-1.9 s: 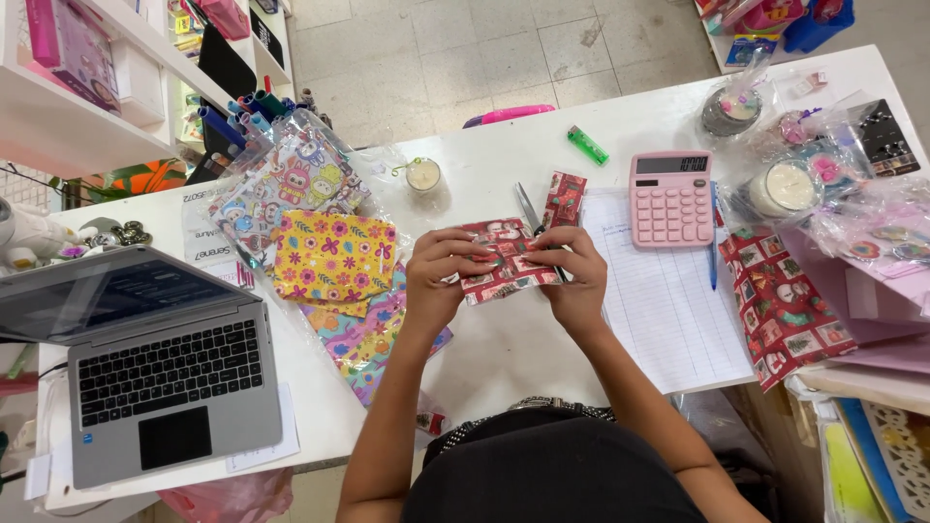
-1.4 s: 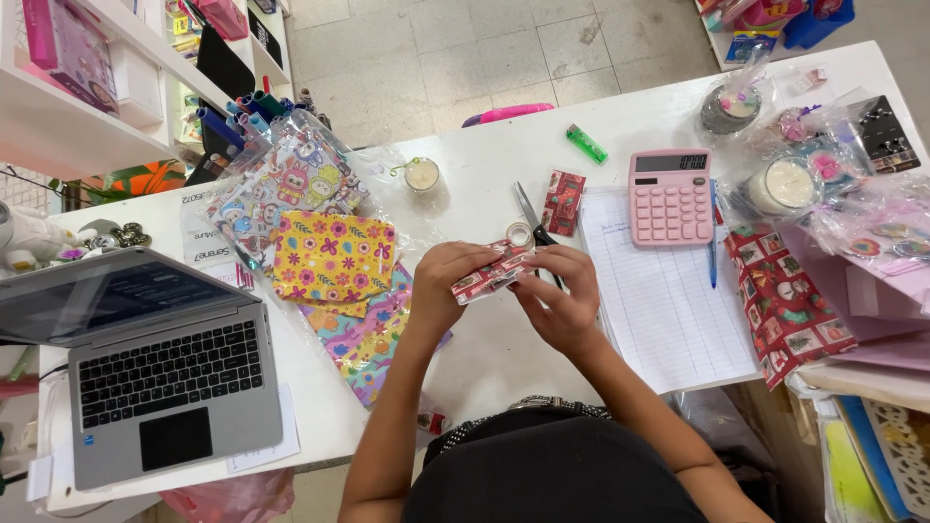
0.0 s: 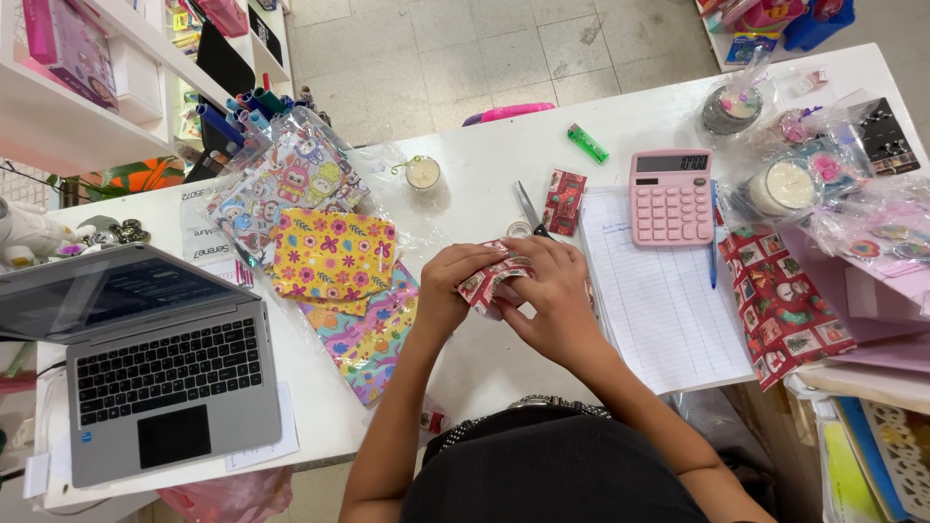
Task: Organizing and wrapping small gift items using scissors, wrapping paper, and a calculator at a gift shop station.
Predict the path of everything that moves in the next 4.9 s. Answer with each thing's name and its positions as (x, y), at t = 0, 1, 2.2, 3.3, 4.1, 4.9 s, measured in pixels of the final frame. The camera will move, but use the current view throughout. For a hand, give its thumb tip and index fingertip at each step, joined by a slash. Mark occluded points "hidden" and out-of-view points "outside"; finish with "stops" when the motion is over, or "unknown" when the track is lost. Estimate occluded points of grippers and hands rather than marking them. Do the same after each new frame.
small red Christmas paper pouch: (491, 282) (506, 279) (499, 277) (507, 279) (508, 257) (539, 277)
left hand: (498, 268)/(504, 259) (493, 277)/(505, 265) (508, 299)/(507, 235) (513, 306)/(508, 239) (487, 253)/(500, 275) (516, 271)/(514, 290)
right hand: (494, 296)/(508, 290) (530, 287)/(528, 291) (527, 281)/(524, 287) (532, 277)/(526, 253) (527, 271)/(524, 254) (574, 261)/(563, 251)

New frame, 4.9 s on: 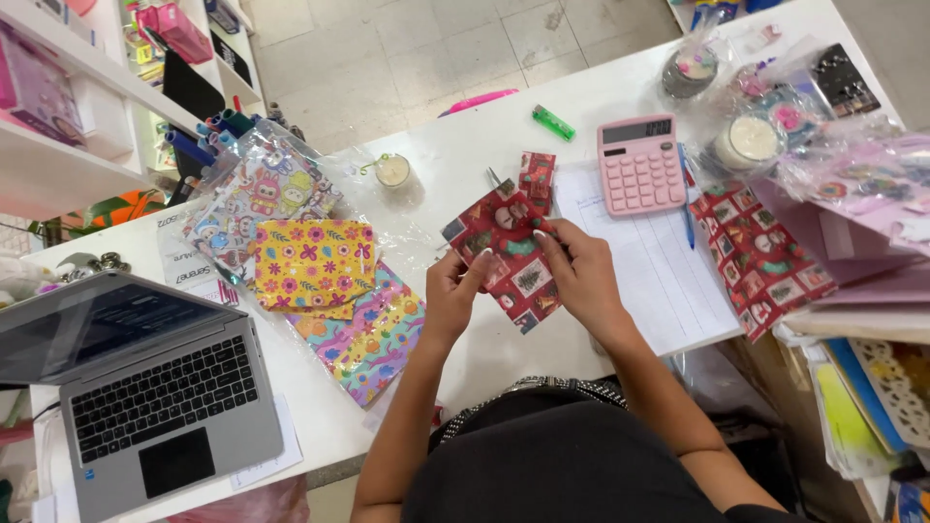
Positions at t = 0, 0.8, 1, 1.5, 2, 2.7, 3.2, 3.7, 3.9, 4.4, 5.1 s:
small red Christmas paper pouch: (507, 254) (652, 275) (693, 272) (752, 266) (778, 247) (786, 203) (708, 211) (689, 222) stops
red Christmas wrapping paper sheet: (756, 259) (756, 259) (756, 259) (756, 259) (756, 259) (687, 245) (608, 237) (505, 241) (494, 257) (465, 259) (451, 260)
left hand: (488, 253)/(490, 273) (604, 270)/(606, 278) (644, 272)/(643, 286) (703, 265)/(702, 269) (736, 273)/(733, 274) (669, 226)/(672, 214) (578, 233)/(583, 219) (475, 253)/(468, 238) (445, 261)/(436, 247) (417, 280)/(423, 283) (440, 319)/(451, 297)
right hand: (542, 235)/(530, 228) (686, 283)/(684, 273) (733, 283)/(727, 276) (781, 279)/(783, 268) (833, 253)/(825, 240) (771, 228)/(785, 195) (688, 254)/(713, 206) (541, 255)/(566, 208) (526, 247)/(523, 238) (489, 254)/(491, 242) (496, 288)/(460, 275)

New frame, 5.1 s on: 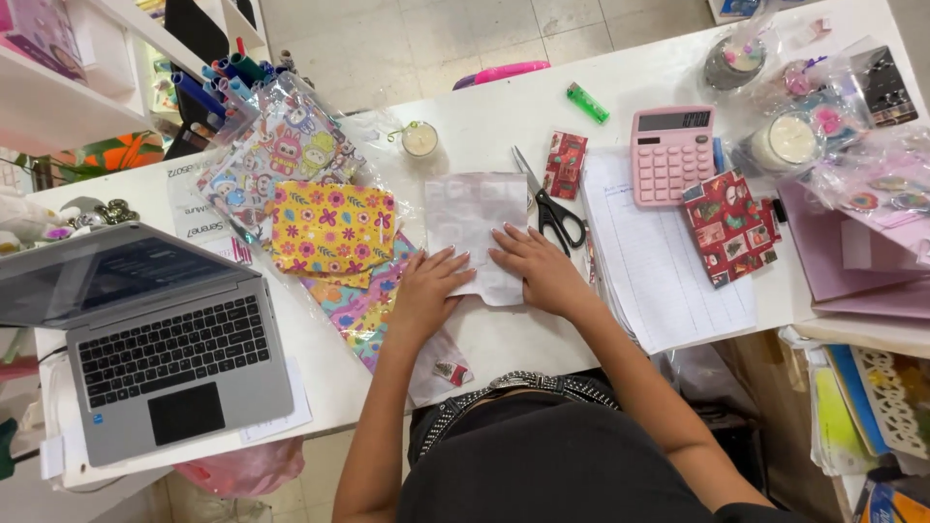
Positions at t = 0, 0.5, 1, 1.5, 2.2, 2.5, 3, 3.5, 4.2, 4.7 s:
left hand: (463, 296)/(477, 275) (464, 269)/(474, 271) (449, 245)/(453, 250) (455, 245)/(445, 235) (450, 260)/(440, 241) (446, 256)/(436, 236) (460, 269)/(464, 238) (462, 260)/(441, 226) (459, 219)/(459, 186) (471, 239)/(475, 223)
right hand: (523, 270)/(488, 254) (519, 265)/(504, 261) (514, 248)/(513, 249) (520, 243)/(525, 230) (483, 267)/(469, 256) (468, 281)/(457, 250) (467, 285)/(476, 239) (467, 291)/(465, 245) (488, 261)/(479, 238) (493, 260)/(490, 250)

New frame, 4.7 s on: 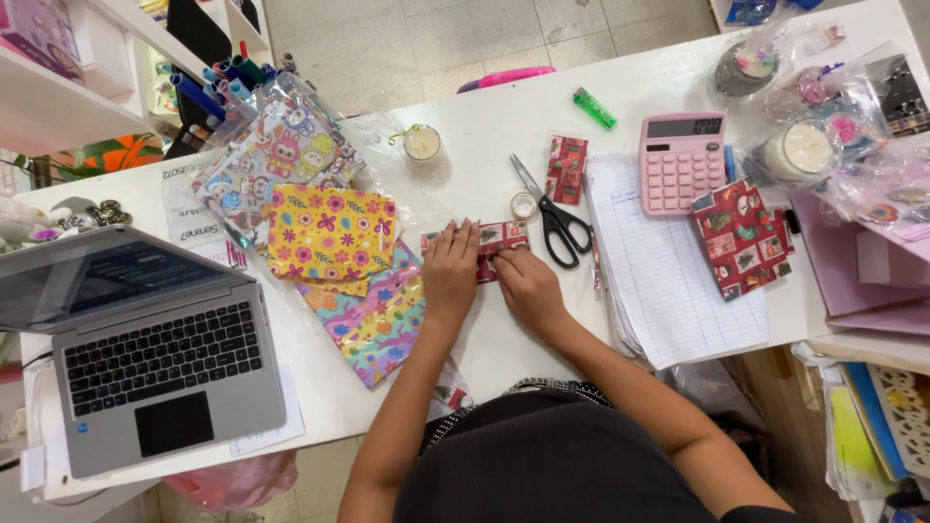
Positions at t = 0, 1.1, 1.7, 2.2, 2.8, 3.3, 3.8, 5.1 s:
red Christmas wrapping paper sheet: (478, 251) (477, 254) (476, 253) (475, 253) (475, 242) (468, 223) stops
left hand: (474, 247)/(478, 230) (458, 250)/(459, 234) (461, 253)/(463, 239) (461, 246)/(462, 229) (475, 265)/(465, 226) (473, 268)/(472, 268) (455, 251)/(451, 246) (431, 238)/(430, 235)
right hand: (497, 269)/(493, 259) (494, 238)/(489, 233) (491, 242)/(487, 239) (491, 236)/(493, 233) (500, 268)/(493, 228) (505, 254)/(499, 255) (506, 246)/(511, 241) (506, 234)/(516, 219)

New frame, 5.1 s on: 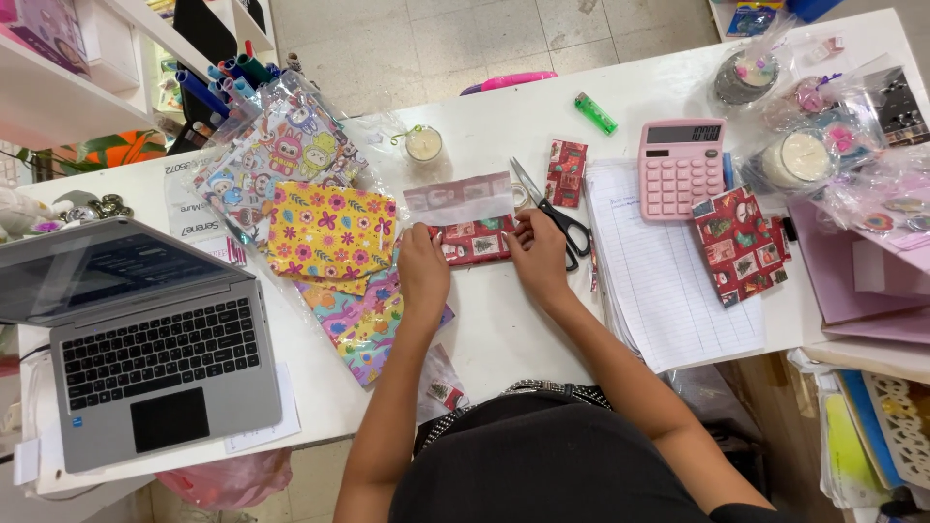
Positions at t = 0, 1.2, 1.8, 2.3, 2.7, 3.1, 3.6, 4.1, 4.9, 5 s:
left hand: (431, 238)/(430, 235) (464, 260)/(462, 234) (470, 260)/(477, 226) (472, 262)/(481, 239) (467, 244)/(469, 237) (459, 238)/(466, 211) (458, 242)/(469, 206) (458, 242)/(464, 217) (452, 244)/(457, 215) (451, 243)/(454, 215)
right hand: (506, 235)/(516, 220) (471, 279)/(475, 247) (487, 259)/(494, 246) (470, 195)/(463, 189) (471, 213)/(469, 211) (474, 220)/(465, 210) (480, 234)/(469, 210) (479, 239)/(467, 221) stops

